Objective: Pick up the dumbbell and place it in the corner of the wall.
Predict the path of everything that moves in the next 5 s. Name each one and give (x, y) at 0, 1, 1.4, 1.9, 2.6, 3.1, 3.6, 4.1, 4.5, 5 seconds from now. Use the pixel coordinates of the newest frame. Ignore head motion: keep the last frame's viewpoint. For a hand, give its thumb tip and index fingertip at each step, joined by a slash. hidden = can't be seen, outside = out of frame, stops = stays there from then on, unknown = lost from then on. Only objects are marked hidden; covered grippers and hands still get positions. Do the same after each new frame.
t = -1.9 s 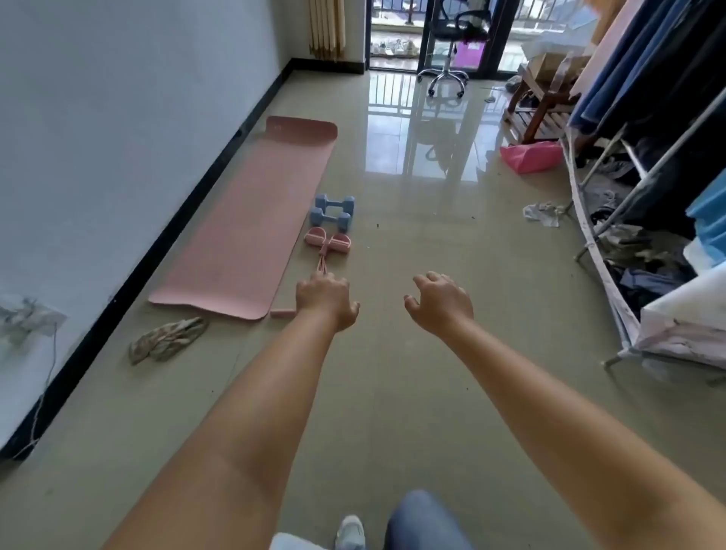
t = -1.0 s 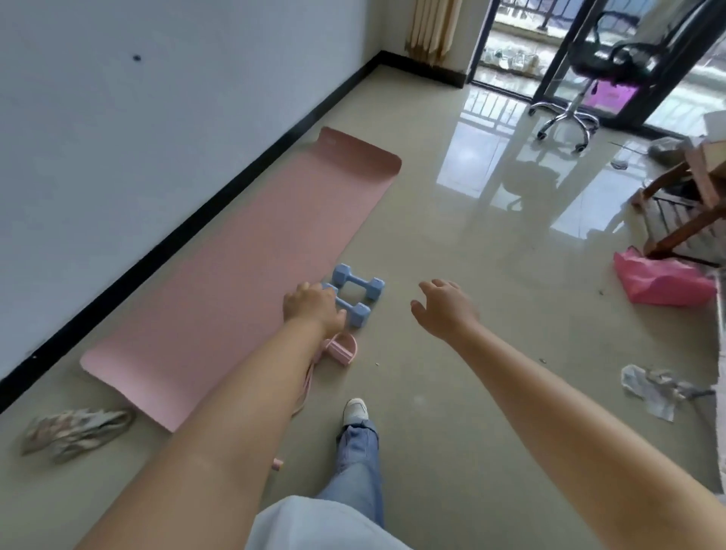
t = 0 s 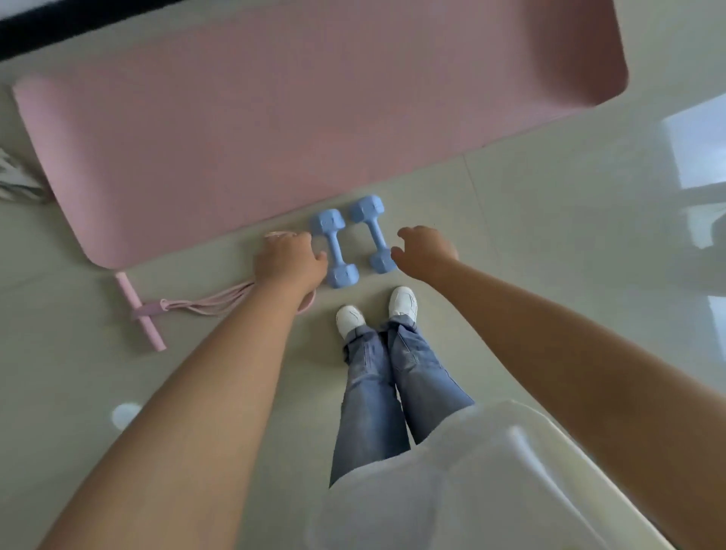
light blue dumbbell: (336, 248) (334, 253) (342, 275) (411, 279) outside outside outside outside outside outside
light blue dumbbell: (377, 234) (378, 240) (401, 273) (503, 295) outside outside outside outside outside outside
left hand: (317, 249)/(303, 244) (337, 251)/(325, 249) (343, 272)/(329, 268) (417, 273)/(394, 260) outside outside outside outside outside outside
right hand: (400, 244)/(402, 237) (372, 240)/(379, 234) (393, 273)/(401, 267) (491, 290)/(499, 286) outside outside outside outside outside outside

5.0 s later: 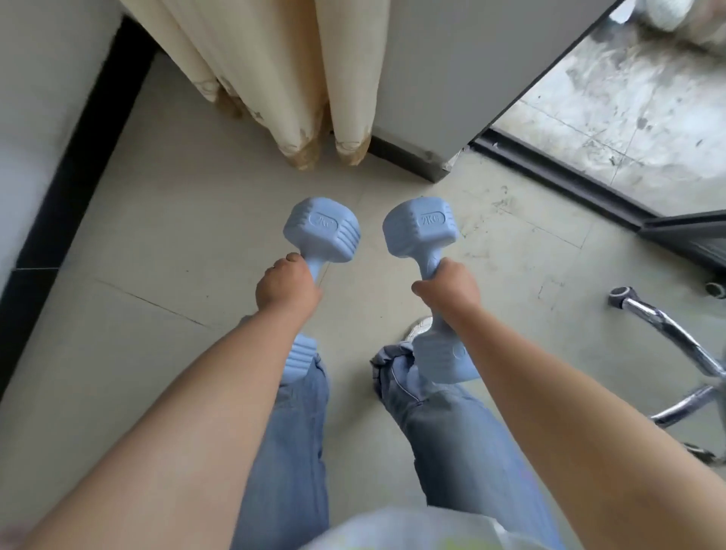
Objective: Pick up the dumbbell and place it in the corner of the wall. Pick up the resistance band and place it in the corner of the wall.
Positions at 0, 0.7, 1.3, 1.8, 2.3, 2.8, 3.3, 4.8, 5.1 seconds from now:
light blue dumbbell: (304, 289) (323, 226) (321, 220) (319, 219) (324, 220) (363, 219) (367, 219) (392, 241) (392, 241)
light blue dumbbell: (433, 289) (422, 195) (398, 173) (394, 171) (388, 170) (382, 167) (382, 167) (382, 167) hidden
left hand: (308, 289)/(287, 269) (327, 230)/(327, 213) (321, 217)/(327, 205) (315, 216)/(321, 209) (321, 217)/(325, 210) (360, 213)/(368, 208) (365, 213)/(372, 208) outside outside
right hand: (426, 290)/(434, 286) (404, 209)/(405, 204) (384, 183)/(380, 170) (382, 181)/(381, 170) (419, 189)/(419, 177) (426, 209)/(428, 191) (429, 212)/(429, 197) (46, 396)/outside outside

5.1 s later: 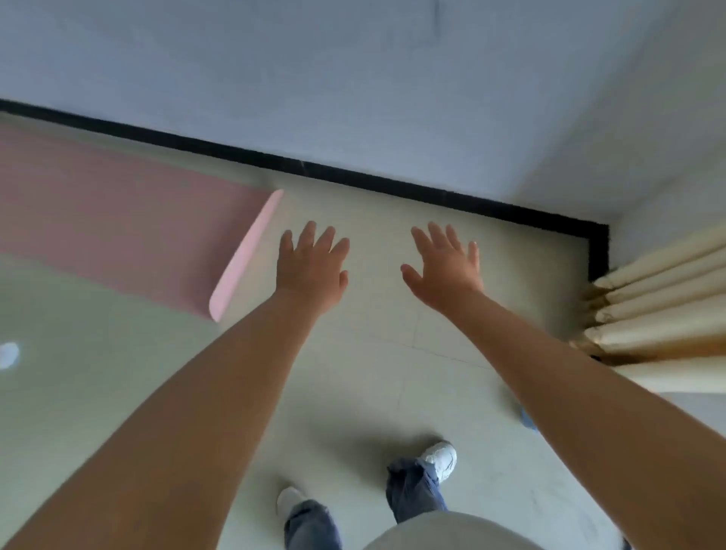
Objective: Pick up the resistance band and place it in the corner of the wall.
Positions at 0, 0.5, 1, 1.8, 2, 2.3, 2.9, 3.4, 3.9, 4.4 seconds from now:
left hand: (346, 264)/(344, 229) outside outside outside outside outside outside outside outside outside
right hand: (403, 262)/(414, 222) outside outside outside outside outside outside outside outside outside

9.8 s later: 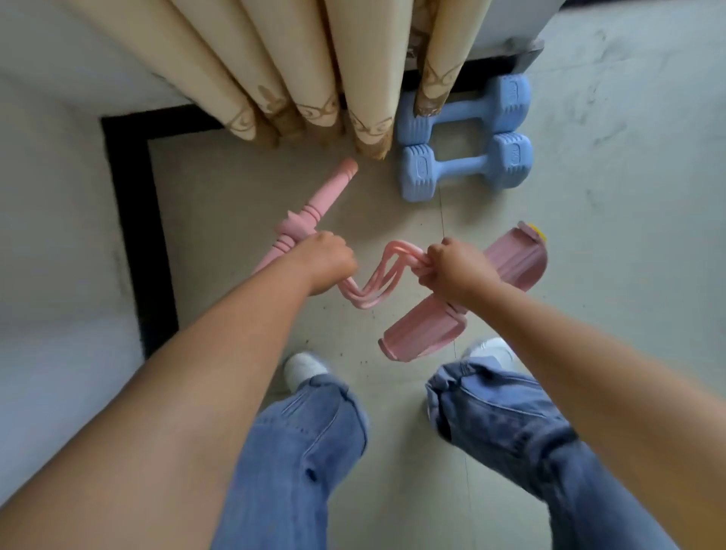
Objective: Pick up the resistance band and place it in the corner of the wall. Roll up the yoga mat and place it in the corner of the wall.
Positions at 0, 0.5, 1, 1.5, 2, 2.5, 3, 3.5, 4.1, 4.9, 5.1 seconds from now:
pink pedal resistance band: (380, 279) (370, 258) (365, 254) (345, 219) (346, 195) (351, 189) (350, 192) (378, 187) stops
left hand: (329, 255)/(339, 261) (330, 221)/(337, 212) (344, 180)/(341, 195) (327, 165)/(332, 151) (321, 167)/(324, 151) (318, 181)/(318, 162) (323, 192)/(323, 169) (303, 212)/(296, 175) outside unknown
right hand: (420, 269)/(430, 260) (413, 224)/(426, 227) (421, 245)/(431, 253) (390, 209)/(397, 216) (377, 170)/(380, 162) (374, 194)/(375, 180) (373, 196)/(373, 177) (362, 217)/(372, 188) unknown

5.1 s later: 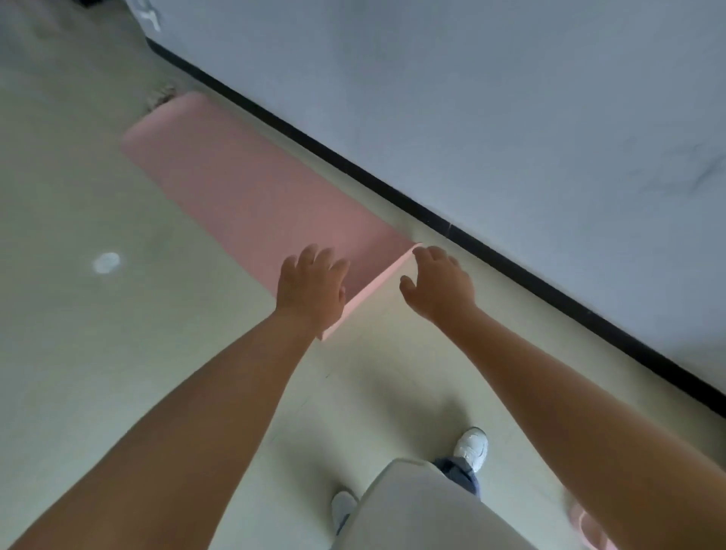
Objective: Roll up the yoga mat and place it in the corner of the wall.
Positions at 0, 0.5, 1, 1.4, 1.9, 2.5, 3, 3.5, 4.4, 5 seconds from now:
left hand: (341, 280)/(342, 255) (31, 261)/(31, 236) outside outside outside outside outside outside (134, 87)/(139, 90) (139, 95)/(143, 99)
right hand: (404, 273)/(415, 249) (83, 242)/(97, 217) outside outside outside outside outside outside/(54, 6) (135, 100)/(143, 105) (130, 100)/(134, 105)

